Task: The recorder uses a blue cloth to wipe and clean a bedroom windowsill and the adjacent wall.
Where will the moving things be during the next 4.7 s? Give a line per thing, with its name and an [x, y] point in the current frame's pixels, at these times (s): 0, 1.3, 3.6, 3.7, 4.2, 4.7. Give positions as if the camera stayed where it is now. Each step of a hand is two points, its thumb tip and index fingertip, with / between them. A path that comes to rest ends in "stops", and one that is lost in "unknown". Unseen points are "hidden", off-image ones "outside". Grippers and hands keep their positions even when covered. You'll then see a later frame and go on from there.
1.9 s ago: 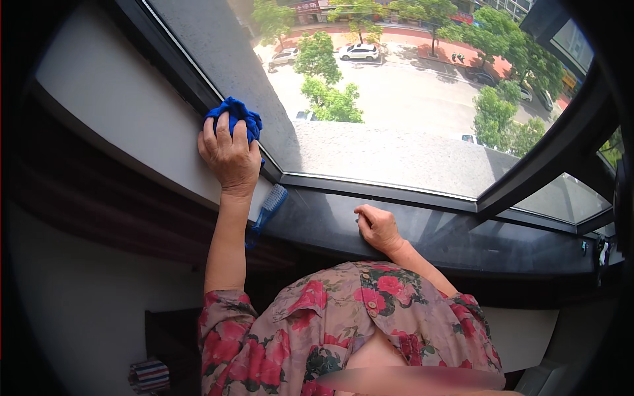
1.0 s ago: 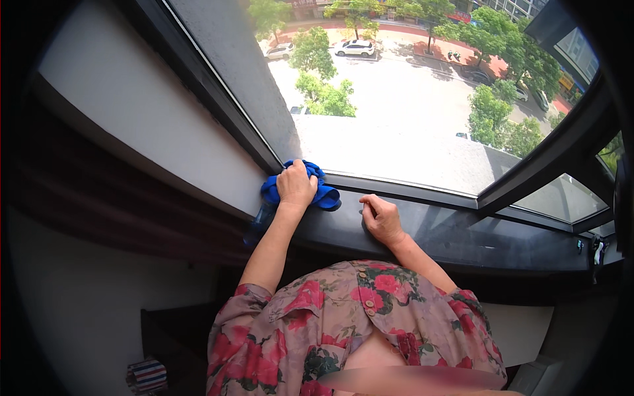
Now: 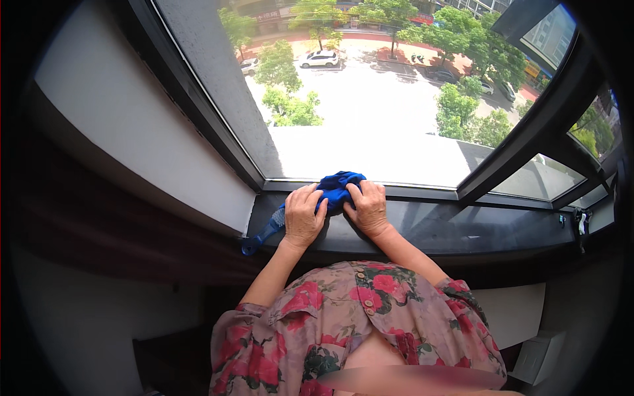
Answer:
blue cloth: [337, 190] [280, 189] [527, 89] [529, 93] [470, 182] [537, 134]
left hand: [325, 202]/[320, 192] [298, 224]/[290, 214] unknown
right hand: [347, 203]/[348, 187] [294, 195]/[295, 192] unknown

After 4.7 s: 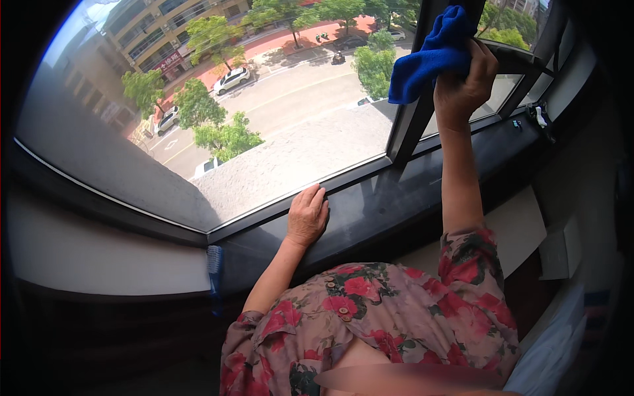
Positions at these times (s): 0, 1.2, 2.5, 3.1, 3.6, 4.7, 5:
blue cloth: [434, 57] [441, 105] [453, 84] [442, 16] outside [410, 156] [429, 149]
right hand: [440, 55]/[455, 39] [418, 109]/[446, 100] [448, 85]/[459, 70] [436, 31]/[437, 1] unknown

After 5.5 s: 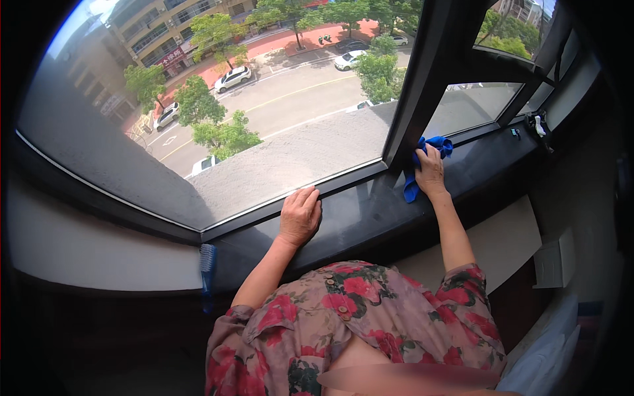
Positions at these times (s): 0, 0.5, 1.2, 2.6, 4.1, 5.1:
blue cloth: [428, 158] [442, 150] [363, 199] [453, 177] [251, 251] [324, 229]
left hand: [318, 204]/[317, 192] [318, 203]/[317, 191] [319, 203]/[317, 191] [310, 199]/[309, 191] [218, 266]/[223, 249] [251, 246]/[240, 238]
right hand: [419, 165]/[418, 150] [435, 155]/[437, 141] [362, 216]/[356, 193] [445, 179]/[454, 165] [260, 278]/[244, 265] [320, 258]/[316, 237]

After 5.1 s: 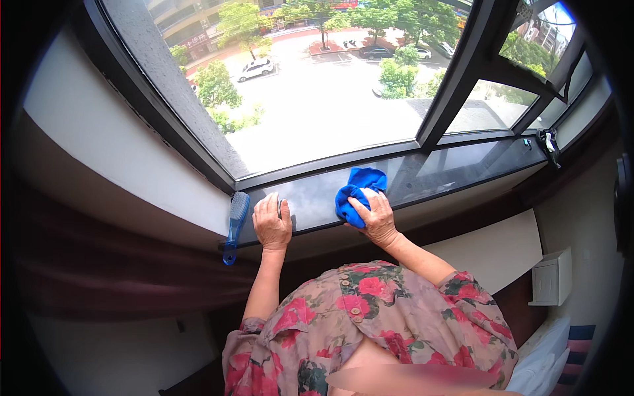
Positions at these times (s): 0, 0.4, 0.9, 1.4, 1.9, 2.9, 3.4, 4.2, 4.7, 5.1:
blue cloth: [359, 193] [378, 191] [439, 176] [479, 164] [477, 162] [464, 165] [465, 165] [465, 164] [460, 160] [450, 159]
small dark oval object: [278, 209] [275, 210] [328, 205] [383, 190] [384, 181] [390, 180] hidden hidden [386, 173] [426, 181]
left hand: [286, 201]/[275, 193] [282, 204]/[272, 196] [330, 201]/[326, 187] [385, 196]/[386, 179] [387, 187]/[387, 171] [397, 173]/[397, 164] [399, 173]/[399, 167] [399, 175]/[399, 167] [393, 170]/[392, 162] [430, 185]/[434, 172]
right hand: [350, 222]/[352, 199] [370, 213]/[372, 195] [426, 190]/[437, 172] [471, 166]/[480, 155] [470, 163]/[479, 154] [456, 166]/[465, 156] [457, 167]/[466, 157] [457, 165]/[466, 156] [453, 161]/[463, 153] [439, 167]/[449, 158]

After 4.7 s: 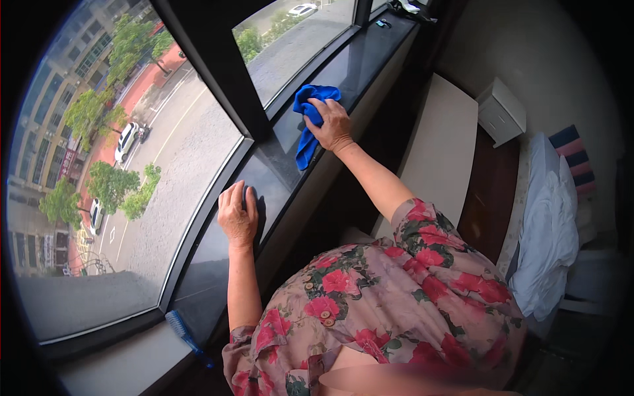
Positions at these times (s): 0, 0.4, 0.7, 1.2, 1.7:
blue cloth: [313, 109] [299, 121] [310, 116] [367, 59] [325, 91]
small dark oval object: [246, 197] [290, 168] [293, 159] stops
left hand: [249, 189]/[243, 182] [298, 165]/[292, 150] [301, 162]/[293, 146] stops
right hand: [307, 116]/[311, 100] [294, 140]/[296, 122] [307, 137]/[306, 118] [360, 67]/[363, 54] [321, 111]/[321, 95]

